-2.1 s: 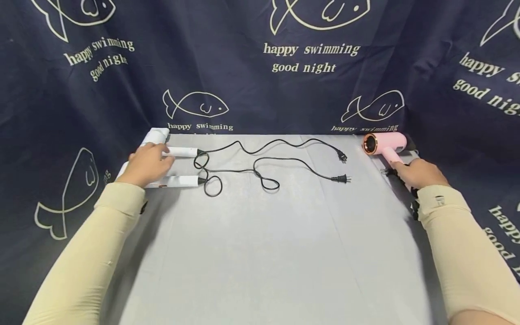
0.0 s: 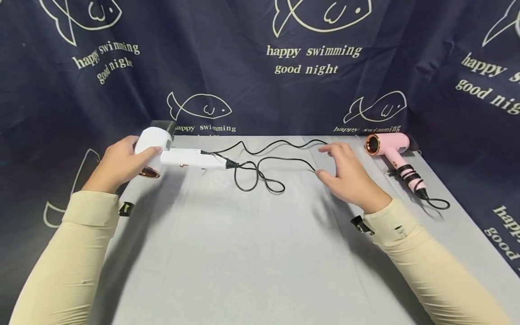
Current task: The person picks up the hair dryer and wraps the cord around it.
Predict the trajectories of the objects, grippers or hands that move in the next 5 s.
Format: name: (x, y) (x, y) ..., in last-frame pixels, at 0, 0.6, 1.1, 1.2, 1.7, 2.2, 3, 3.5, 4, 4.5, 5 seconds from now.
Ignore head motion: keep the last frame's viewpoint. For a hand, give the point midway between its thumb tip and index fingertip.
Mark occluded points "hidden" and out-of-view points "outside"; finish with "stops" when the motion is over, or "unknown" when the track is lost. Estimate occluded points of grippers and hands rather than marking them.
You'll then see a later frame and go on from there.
white hair dryer with black nozzle and cord: (165, 155) (198, 146) (202, 143) (203, 144) (198, 146) (200, 153) (222, 174) (216, 164) (196, 145) (193, 141) (189, 143)
left hand: (156, 148) (185, 129) (192, 124) (193, 126) (188, 132) (189, 132) (217, 147) (209, 141) (187, 125) (181, 121) (176, 120)
right hand: (325, 160) (287, 168) (289, 169) (290, 169) (299, 162) (320, 156) (315, 175) (310, 173) (293, 180) (290, 186) (292, 188)

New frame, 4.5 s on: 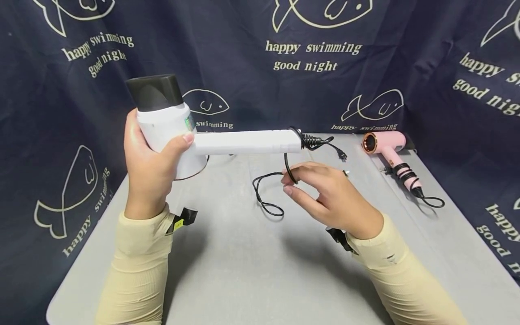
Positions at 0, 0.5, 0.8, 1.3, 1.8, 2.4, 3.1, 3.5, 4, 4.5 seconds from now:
white hair dryer with black nozzle and cord: (198, 142) (195, 140) (196, 139) (201, 141) (210, 151) (214, 161) (217, 169) (217, 169) (214, 166) (212, 161)
left hand: (179, 118) (174, 117) (172, 116) (177, 115) (192, 121) (201, 130) (203, 136) (203, 135) (198, 133) (194, 128)
right hand: (291, 185) (293, 188) (295, 186) (302, 177) (316, 172) (319, 172) (314, 176) (309, 176) (302, 180) (303, 189)

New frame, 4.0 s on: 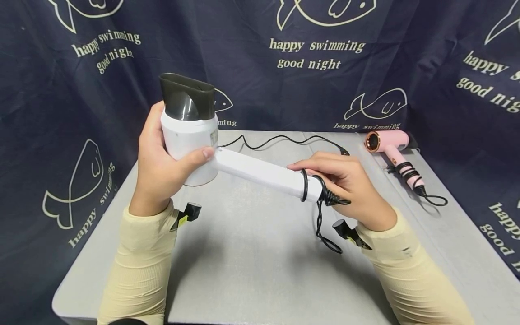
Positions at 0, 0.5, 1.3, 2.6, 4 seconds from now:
white hair dryer with black nozzle and cord: (219, 158) (216, 153) (210, 143) (210, 138) (227, 160)
left hand: (204, 125) (200, 120) (193, 114) (191, 110) (214, 126)
right hand: (304, 173) (305, 182) (294, 178) (291, 190) (307, 182)

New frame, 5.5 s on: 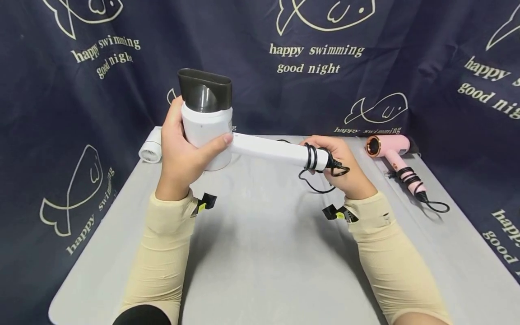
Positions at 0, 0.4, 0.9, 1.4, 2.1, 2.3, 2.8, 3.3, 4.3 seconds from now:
white hair dryer with black nozzle and cord: (235, 142) (234, 139) (221, 130) (200, 124) (201, 122) (203, 123) (215, 131) (229, 144) (232, 160)
left hand: (222, 115) (217, 110) (202, 105) (179, 100) (181, 98) (184, 99) (198, 103) (217, 114) (223, 128)
right hand: (308, 153) (312, 152) (301, 157) (291, 171) (298, 177) (301, 178) (310, 172) (317, 168) (320, 170)

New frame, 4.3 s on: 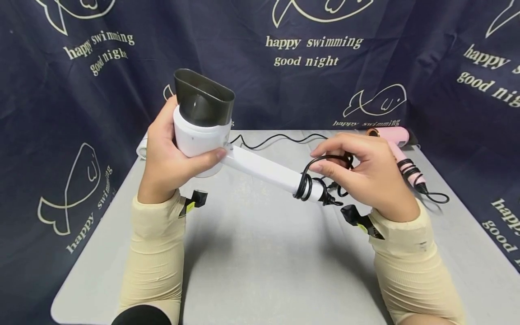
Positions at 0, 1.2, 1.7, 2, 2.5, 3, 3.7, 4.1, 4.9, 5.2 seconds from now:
white hair dryer with black nozzle and cord: (230, 154) (216, 140) (201, 127) (195, 121) (190, 117) (208, 122) (231, 137) (238, 143) (244, 153) (243, 155)
left hand: (220, 123) (203, 108) (184, 100) (174, 97) (168, 95) (186, 96) (215, 108) (225, 114) (231, 122) (231, 123)
right hand: (319, 163) (303, 163) (283, 181) (282, 189) (287, 203) (300, 192) (323, 167) (329, 158) (342, 140) (345, 136)

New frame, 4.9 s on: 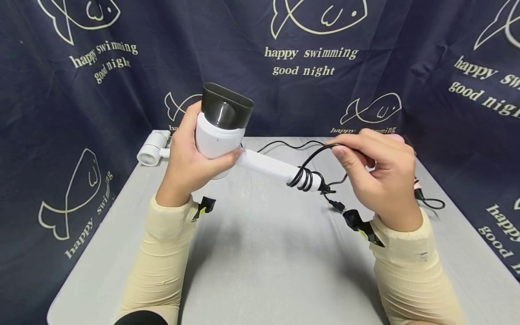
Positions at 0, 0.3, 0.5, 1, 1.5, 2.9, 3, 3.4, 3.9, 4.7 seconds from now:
white hair dryer with black nozzle and cord: (244, 157) (244, 159) (243, 162) (242, 165) (240, 163) (224, 146) (222, 145) (217, 139) stops
left hand: (232, 128) (232, 129) (233, 131) (231, 134) (228, 130) (205, 115) (204, 114) (199, 108) (196, 107) (194, 108)
right hand: (338, 145) (341, 141) (340, 140) (333, 139) (324, 141) (302, 173) (295, 172) (289, 173) (289, 180) (291, 187)

